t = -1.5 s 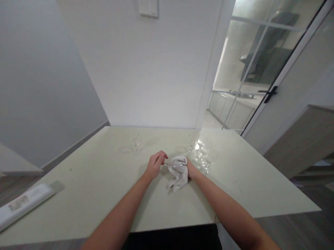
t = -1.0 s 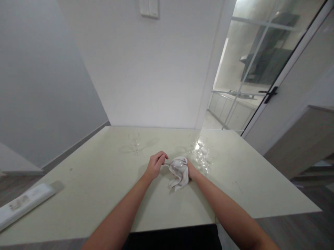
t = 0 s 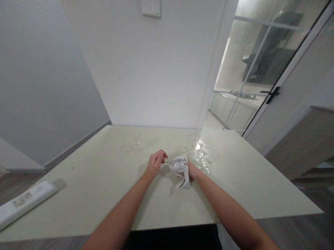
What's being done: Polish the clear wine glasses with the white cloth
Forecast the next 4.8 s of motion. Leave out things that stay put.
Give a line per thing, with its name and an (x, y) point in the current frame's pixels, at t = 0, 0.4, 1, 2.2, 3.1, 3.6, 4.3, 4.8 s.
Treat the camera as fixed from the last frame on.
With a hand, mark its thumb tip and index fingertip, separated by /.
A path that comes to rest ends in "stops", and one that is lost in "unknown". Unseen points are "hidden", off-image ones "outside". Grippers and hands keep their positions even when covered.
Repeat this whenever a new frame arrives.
white cloth: (182, 174) (182, 173) (176, 169) (179, 179) (179, 180) (175, 172) (178, 176) (175, 189)
clear wine glass: (176, 165) (175, 162) (178, 156) (171, 158) (171, 158) (164, 151) (170, 156) (167, 151)
left hand: (163, 153)/(167, 159) (162, 151)/(166, 157) (172, 157)/(173, 159) (173, 162)/(174, 151) (175, 162)/(174, 154) (163, 150)/(162, 144) (175, 161)/(171, 148) (171, 153)/(166, 144)
right hand: (175, 166)/(175, 166) (178, 159)/(177, 161) (179, 160)/(178, 158) (174, 171)/(172, 169) (173, 169)/(169, 166) (177, 158)/(173, 160) (175, 160)/(173, 156) (170, 189)/(165, 184)

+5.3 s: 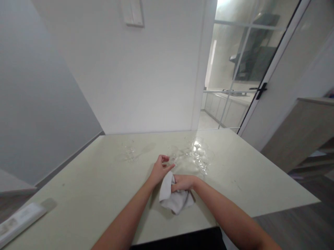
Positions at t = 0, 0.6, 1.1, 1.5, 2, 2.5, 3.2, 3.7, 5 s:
white cloth: (173, 195) (174, 194) (174, 194) (174, 194) (174, 194) (174, 186) (171, 167) (174, 169) (173, 171)
clear wine glass: (174, 158) (185, 158) (188, 157) stops
clear wine glass: (129, 151) (129, 151) (129, 151) (129, 151) (129, 151) (129, 151) (158, 158) (166, 170) (167, 168)
left hand: (174, 164)/(170, 157) (178, 172)/(182, 168) (180, 174)/(185, 166) (177, 171)/(187, 166) (172, 162)/(177, 155) (139, 150)/(119, 147) (161, 161)/(159, 148) (171, 172)/(176, 163) (170, 171)/(169, 167)
right hand: (167, 196)/(163, 190) (167, 194)/(163, 190) (168, 193)/(163, 184) (168, 193)/(162, 185) (166, 185)/(164, 186) (176, 161)/(164, 175) (187, 152)/(170, 155) (184, 153)/(167, 161) (169, 167)/(168, 165)

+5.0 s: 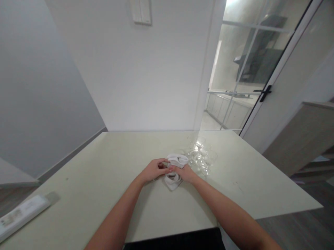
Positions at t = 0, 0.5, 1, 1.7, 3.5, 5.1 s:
white cloth: (175, 171) hidden hidden (171, 168) (178, 173) (179, 179)
left hand: (172, 170)/(171, 166) (163, 156)/(163, 161) (158, 156)/(160, 160) (158, 156)/(160, 159) (156, 154)/(158, 162) (164, 163)/(162, 157)

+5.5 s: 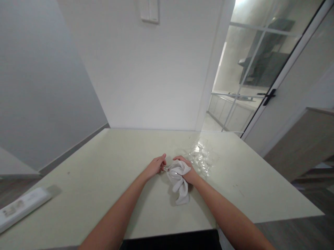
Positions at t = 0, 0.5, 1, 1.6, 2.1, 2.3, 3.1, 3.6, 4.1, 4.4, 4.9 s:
clear wine glass: (174, 170) (175, 170) (175, 166) (174, 158) (176, 157) (170, 160) (170, 160) (169, 160) (164, 158) (162, 155) (164, 155)
left hand: (165, 154)/(165, 165) (165, 156)/(161, 164) (167, 157)/(163, 161) (169, 158)/(165, 158) (168, 158)/(167, 156) (170, 160)/(166, 153) (172, 164)/(171, 155) (171, 163)/(172, 156) (164, 158)/(161, 146) (156, 152)/(162, 146) (167, 160)/(162, 145)
right hand: (175, 170)/(174, 162) (173, 171)/(171, 167) (178, 163)/(175, 161) (180, 160)/(180, 152) (175, 166)/(177, 156) (171, 173)/(172, 157) (172, 175)/(170, 161) (173, 172)/(169, 169) (187, 153)/(173, 157) (183, 155)/(172, 160) (172, 165)/(167, 168)

